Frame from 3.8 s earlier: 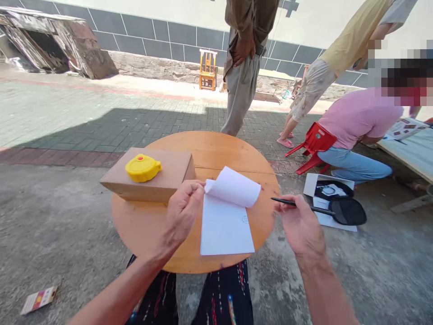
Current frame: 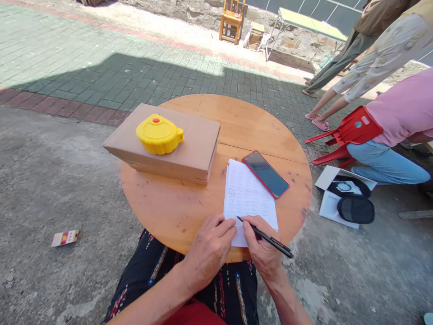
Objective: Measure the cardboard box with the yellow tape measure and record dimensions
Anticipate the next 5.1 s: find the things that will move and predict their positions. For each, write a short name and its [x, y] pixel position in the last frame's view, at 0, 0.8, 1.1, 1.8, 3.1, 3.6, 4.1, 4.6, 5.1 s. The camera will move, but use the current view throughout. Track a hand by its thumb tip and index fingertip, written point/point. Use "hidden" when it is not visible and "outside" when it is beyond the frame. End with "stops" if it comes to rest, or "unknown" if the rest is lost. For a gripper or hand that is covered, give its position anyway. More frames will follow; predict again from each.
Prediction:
black pen: [265, 237] [269, 238] [268, 238] [267, 237] [268, 237] [273, 238] [270, 237] [270, 238] [278, 238]
right hand: [246, 221]/[240, 222] [251, 222]/[244, 223] [249, 222]/[242, 223] [249, 221]/[241, 223] [250, 222]/[243, 223] [254, 222]/[247, 224] [252, 221]/[246, 223] [251, 222]/[245, 223] [263, 222]/[261, 219]

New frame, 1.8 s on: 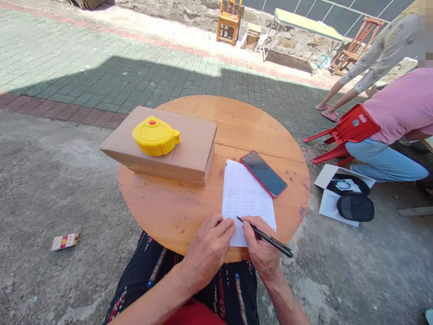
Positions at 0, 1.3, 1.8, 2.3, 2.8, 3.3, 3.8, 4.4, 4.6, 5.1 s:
black pen: [265, 237] [266, 236] [271, 238] [268, 237] [268, 237] [276, 237] [277, 232] [261, 203] stops
right hand: [246, 221]/[239, 223] [247, 221]/[241, 223] [252, 222]/[245, 224] [250, 221]/[244, 222] [249, 221]/[242, 223] [261, 221]/[259, 218] [274, 227]/[272, 212] [296, 243]/[285, 229] [250, 290]/[239, 281] [280, 248]/[280, 240]

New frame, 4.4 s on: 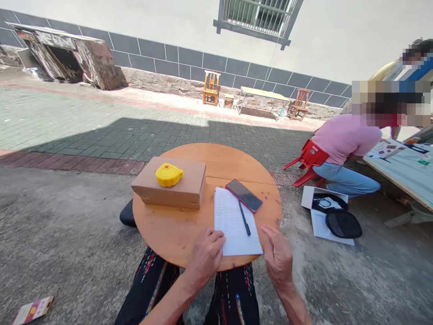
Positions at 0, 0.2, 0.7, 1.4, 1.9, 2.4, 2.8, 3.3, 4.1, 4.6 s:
yellow tape measure: [168, 175] [168, 175] [168, 175] [168, 175] [168, 175] [174, 169] [226, 198] [232, 212] outside [240, 291]
cardboard box: [170, 183] [170, 183] [170, 183] [170, 183] [170, 183] [168, 184] [169, 205] [179, 209] stops
left hand: [220, 243]/[227, 246] [220, 243]/[228, 244] [222, 244]/[227, 244] [221, 245]/[226, 248] [162, 219]/[167, 207] [144, 180]/[150, 177] [139, 224]/[135, 211] [156, 227]/[151, 215] [202, 318]/[203, 315] [155, 259]/[159, 257]
right hand: [267, 240]/[259, 230] [245, 303]/[234, 296] [268, 260]/[268, 254] [241, 250]/[236, 242] [203, 194]/[202, 184] [165, 176]/[176, 162] [229, 200]/[226, 192] [236, 213]/[233, 205] outside/[211, 316] [245, 313]/[236, 266]

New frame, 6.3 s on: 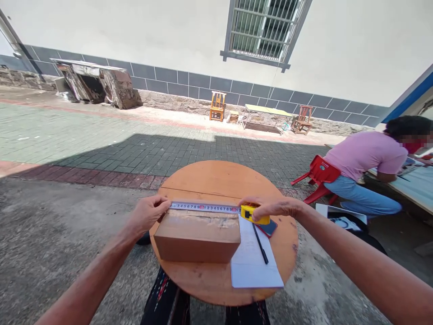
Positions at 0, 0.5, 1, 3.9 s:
yellow tape measure: [254, 214] [265, 213] [264, 213] outside
left hand: [173, 202]/[170, 210] [174, 201]/[171, 209] [174, 201]/[172, 207] [178, 242]/[175, 222]
right hand: [256, 220]/[239, 210] [254, 214]/[245, 212] [248, 211]/[252, 213] [238, 313]/outside

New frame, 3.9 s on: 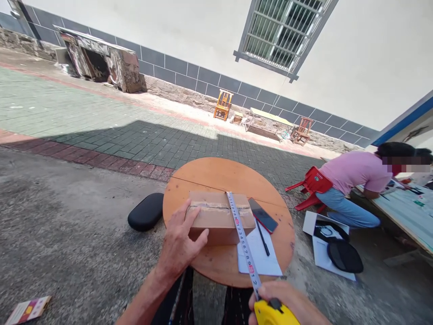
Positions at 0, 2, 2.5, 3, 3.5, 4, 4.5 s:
yellow tape measure: [276, 314] [246, 249] [248, 266] [251, 286] [254, 308] outside [255, 324]
cardboard box: [220, 218] [214, 199] stops
left hand: [201, 227]/[200, 209] [194, 195]/[189, 181] [188, 198]/[189, 189] [188, 197]/[187, 189] [178, 208]/[175, 198] [205, 272]/[199, 258] [217, 308]/[222, 298]
right hand: [256, 287]/[249, 307] [233, 233]/[229, 239] unknown

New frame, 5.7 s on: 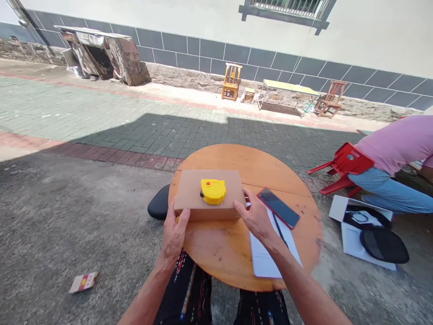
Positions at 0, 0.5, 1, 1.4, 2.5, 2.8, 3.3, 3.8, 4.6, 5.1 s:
black pen: [281, 233] [281, 233] [287, 231] [319, 257] [321, 258] [311, 255] [307, 259] stops
yellow tape measure: [213, 190] [217, 193] [210, 187] [204, 186] stops
left hand: [187, 206]/[178, 194] [219, 198]/[212, 181] [217, 191]/[207, 177] [221, 215]/[211, 192] [275, 276]/[278, 262] stops
right hand: [235, 201]/[236, 190] [286, 227]/[284, 223] [280, 233]/[279, 233] [309, 251]/[297, 240] [293, 247]/[287, 244] [287, 246]/[281, 249] [284, 249]/[278, 252] stops

